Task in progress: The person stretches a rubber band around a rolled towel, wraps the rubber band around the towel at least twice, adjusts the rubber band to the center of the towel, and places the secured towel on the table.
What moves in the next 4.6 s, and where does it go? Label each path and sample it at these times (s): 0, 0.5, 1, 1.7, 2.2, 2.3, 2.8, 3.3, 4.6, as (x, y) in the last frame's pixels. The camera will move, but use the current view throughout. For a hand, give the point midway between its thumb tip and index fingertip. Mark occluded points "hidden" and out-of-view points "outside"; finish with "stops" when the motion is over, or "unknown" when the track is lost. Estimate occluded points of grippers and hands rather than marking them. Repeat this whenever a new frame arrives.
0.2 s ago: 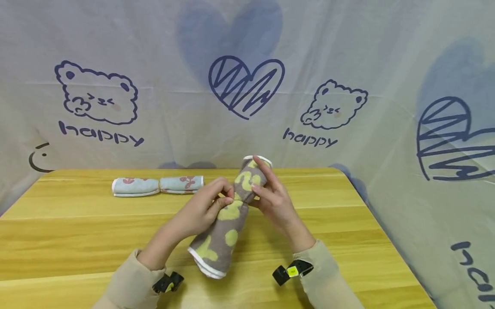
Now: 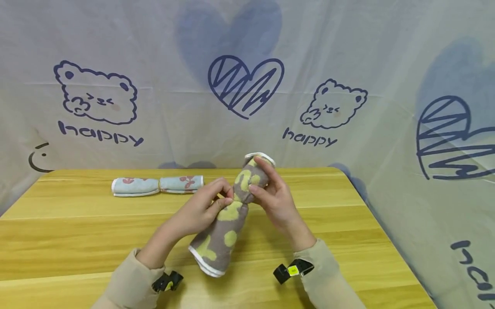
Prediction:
rolled brown towel with yellow pattern: (234, 211) (241, 212) (243, 212) (248, 215) (237, 215) (236, 217) (228, 241) (220, 229) (223, 202)
thin yellow rubber band: (239, 202) (245, 205) (246, 210) (250, 212) (241, 211) (238, 214) (229, 238) (220, 227) (221, 201)
left hand: (232, 199) (239, 203) (242, 206) (242, 206) (234, 187) (231, 181) (230, 181) (214, 170) (181, 190)
right hand: (250, 171) (248, 173) (250, 175) (255, 174) (253, 167) (251, 169) (233, 185) (222, 201) (254, 198)

